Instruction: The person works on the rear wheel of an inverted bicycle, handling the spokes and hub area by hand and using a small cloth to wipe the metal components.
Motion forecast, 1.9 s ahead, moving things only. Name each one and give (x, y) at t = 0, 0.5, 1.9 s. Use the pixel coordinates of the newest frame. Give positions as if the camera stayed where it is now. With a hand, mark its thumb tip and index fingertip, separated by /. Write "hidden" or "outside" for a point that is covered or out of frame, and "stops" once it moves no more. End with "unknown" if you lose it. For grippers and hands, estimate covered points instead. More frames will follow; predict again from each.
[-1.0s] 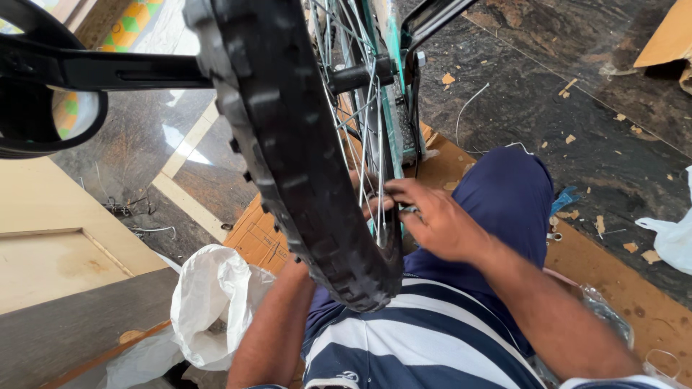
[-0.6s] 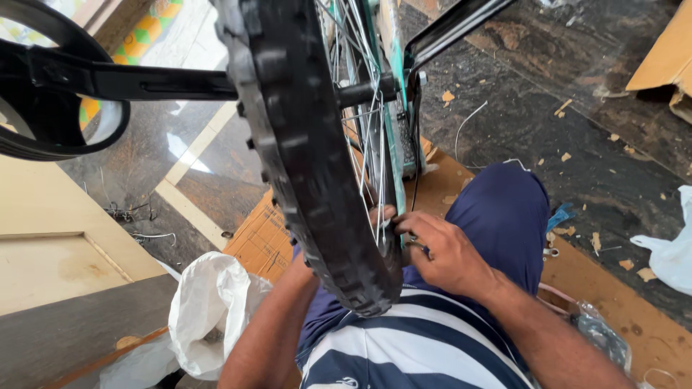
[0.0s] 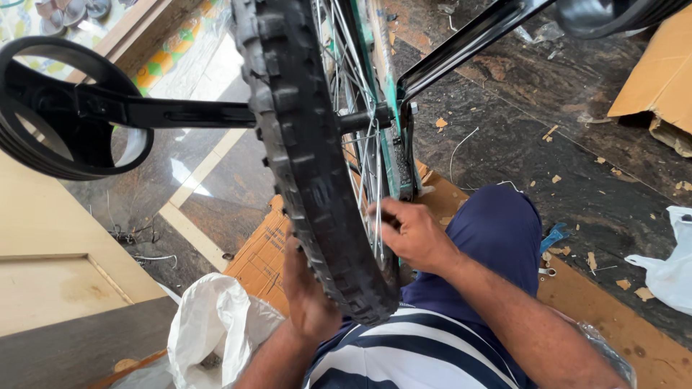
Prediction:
small metal wrench: (425, 197) (435, 154) hidden
left hand: (333, 261)/(332, 231) (355, 282)/(356, 250) (231, 105)/(244, 53)
right hand: (377, 221)/(373, 209) (418, 159)/(426, 142) (380, 160)/(394, 154)

